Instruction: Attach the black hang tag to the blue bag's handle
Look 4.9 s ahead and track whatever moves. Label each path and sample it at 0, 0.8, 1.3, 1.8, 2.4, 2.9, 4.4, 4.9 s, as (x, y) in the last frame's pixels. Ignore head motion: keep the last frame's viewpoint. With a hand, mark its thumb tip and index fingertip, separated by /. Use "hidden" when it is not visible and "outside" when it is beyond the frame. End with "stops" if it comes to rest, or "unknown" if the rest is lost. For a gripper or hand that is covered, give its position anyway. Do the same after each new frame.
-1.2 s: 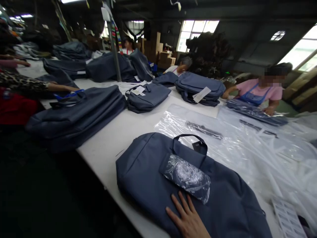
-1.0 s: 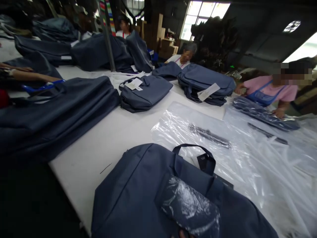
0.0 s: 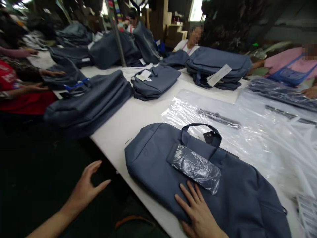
navy blue bag with handles: (201, 182) (174, 179) (186, 172) (187, 181) (176, 204) (188, 189) hidden hidden
square black hang tag: (209, 137) (209, 137) (209, 137) (209, 137) (209, 137) (209, 137) (220, 154) (231, 160)
rectangular black-and-white QR code tag: (226, 153) (226, 153) (226, 153) (226, 153) (226, 153) (226, 153) (225, 169) (234, 174)
right hand: (188, 217)/(177, 195) (173, 222)/(165, 210) (178, 227)/(168, 208) outside outside outside (218, 167)/(211, 156) (227, 172)/(223, 162)

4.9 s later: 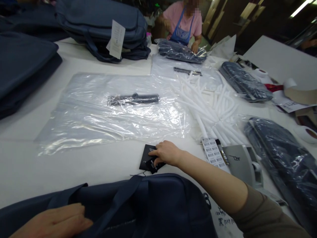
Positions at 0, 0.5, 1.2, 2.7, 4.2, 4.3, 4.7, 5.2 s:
navy blue bag with handles: hidden hidden (125, 208) (111, 237) stops
square black hang tag: (148, 157) (145, 153) (153, 155) (149, 145) (135, 141) stops
rectangular black-and-white QR code tag: (158, 166) (154, 161) (154, 170) (170, 162) (158, 161) (159, 159) (160, 160) (156, 158)
right hand: (153, 166)/(150, 154) (156, 157)/(156, 158) (160, 167)/(160, 168) (172, 167)/(168, 164) (167, 165)/(166, 162) (167, 159)/(169, 163) (164, 157)/(165, 157) (169, 161)/(161, 162)

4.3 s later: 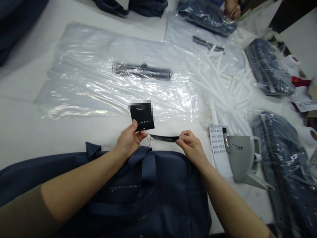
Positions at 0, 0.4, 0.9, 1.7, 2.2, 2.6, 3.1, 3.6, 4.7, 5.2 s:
navy blue bag with handles: (116, 195) (116, 195) (116, 195) (116, 195) (116, 195) (116, 195) (116, 195) (116, 195) (116, 195) (134, 206)
square black hang tag: (142, 116) (143, 117) (143, 117) (143, 117) (145, 119) (143, 117) (150, 122) (145, 119) (162, 131) (155, 177)
rectangular black-and-white QR code tag: (165, 138) (165, 139) (162, 137) (166, 137) (164, 140) (160, 143) (156, 143) (162, 141) (169, 131) (159, 175)
left hand: (136, 121)/(140, 123) (136, 122)/(140, 124) (137, 122)/(140, 125) (137, 122)/(141, 124) (138, 122)/(142, 126) (136, 121)/(141, 124) (143, 122)/(145, 130) (138, 120)/(142, 126) (129, 156)/(129, 140) unknown
right hand: (176, 139)/(177, 143) (174, 137)/(172, 137) (178, 141)/(169, 141) (172, 140)/(174, 132) (180, 145)/(171, 147) (175, 151)/(167, 150) (171, 148)/(163, 149) (177, 148)/(171, 148) (170, 129)/(163, 129) (165, 174)/(160, 174)

